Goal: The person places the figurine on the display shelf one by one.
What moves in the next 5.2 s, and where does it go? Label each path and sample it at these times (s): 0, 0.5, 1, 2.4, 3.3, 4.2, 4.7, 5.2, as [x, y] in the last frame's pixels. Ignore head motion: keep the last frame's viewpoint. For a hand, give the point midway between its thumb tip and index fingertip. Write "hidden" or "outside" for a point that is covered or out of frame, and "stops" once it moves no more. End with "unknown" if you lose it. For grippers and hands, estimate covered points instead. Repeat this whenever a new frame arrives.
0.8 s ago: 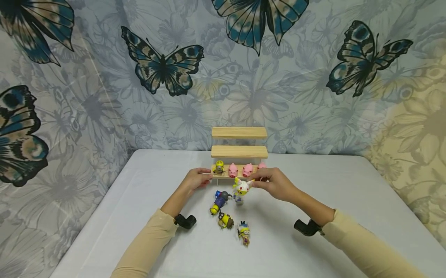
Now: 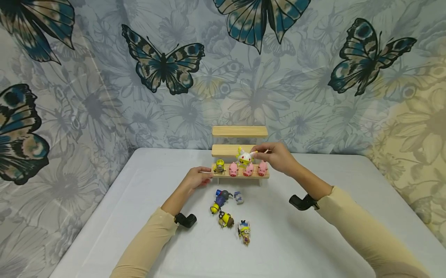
yellow figurine with white hood: [245, 158] [237, 149] [230, 142] [224, 142] stops
right hand: [258, 155] [250, 145] [242, 137] [234, 135] [248, 131] [247, 168] [242, 186] [242, 198]

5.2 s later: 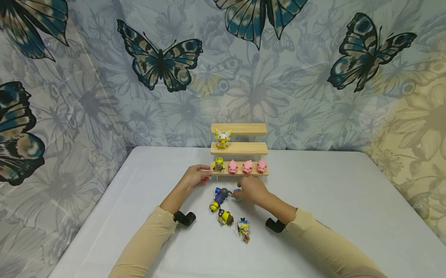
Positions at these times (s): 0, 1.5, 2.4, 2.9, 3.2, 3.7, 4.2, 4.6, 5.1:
small blue-gray figurine: [236, 194] [238, 182] [243, 150] [240, 144] [236, 142] stops
right hand: [241, 195] [244, 186] [248, 152] [244, 147] [241, 144] [241, 144] [251, 146] [245, 171] [241, 201]

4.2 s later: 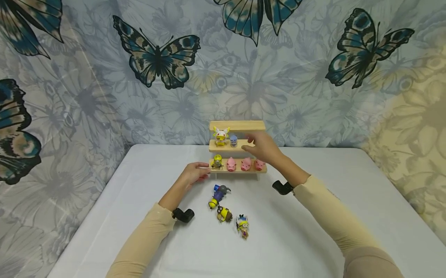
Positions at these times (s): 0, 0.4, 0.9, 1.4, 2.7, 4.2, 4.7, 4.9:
minion figurine with crown and teddy bear: [242, 225] [242, 225] [242, 225] [242, 226] [244, 229] [247, 214] [245, 203] [245, 200]
right hand: [249, 144] [243, 169] [240, 198] [243, 224] [255, 233] [251, 220] [249, 208] [249, 204]

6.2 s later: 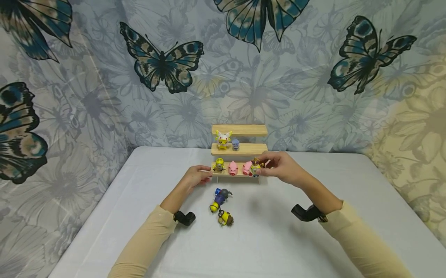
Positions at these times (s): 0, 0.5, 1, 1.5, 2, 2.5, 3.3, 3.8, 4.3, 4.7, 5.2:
minion figurine with crown and teddy bear: [256, 168] [257, 154] [254, 144] [249, 143] stops
right hand: [263, 169] [264, 152] [260, 142] [256, 142] [256, 141] [256, 142] [272, 141] [253, 159] [234, 186] [229, 202] [230, 217]

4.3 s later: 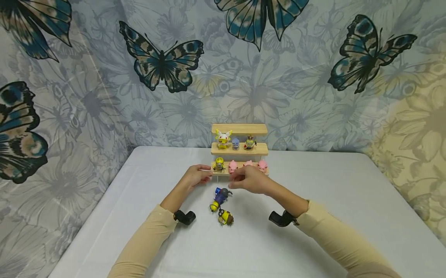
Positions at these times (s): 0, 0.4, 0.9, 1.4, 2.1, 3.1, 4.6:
yellow and brown minion figurine: [226, 218] [226, 218] [226, 218] [225, 219] [226, 215] [236, 183] [239, 128]
right hand: [234, 185] [229, 202] [230, 216] [231, 222] [232, 217] [242, 185] [244, 130]

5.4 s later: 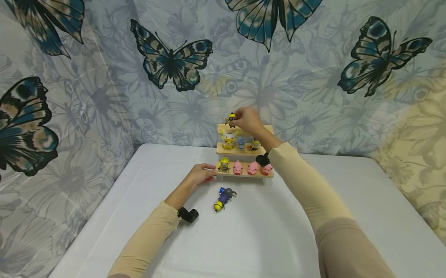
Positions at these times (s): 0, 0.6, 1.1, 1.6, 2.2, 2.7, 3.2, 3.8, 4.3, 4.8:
blue, gray and yellow minion figurine: [224, 198] [224, 198] [224, 198] [224, 198] [224, 198] [224, 198] [224, 198] [217, 202] stops
right hand: [238, 119] [237, 123] [237, 123] [240, 122] [243, 123] [235, 161] [229, 197] [225, 207] [222, 202] [222, 201]

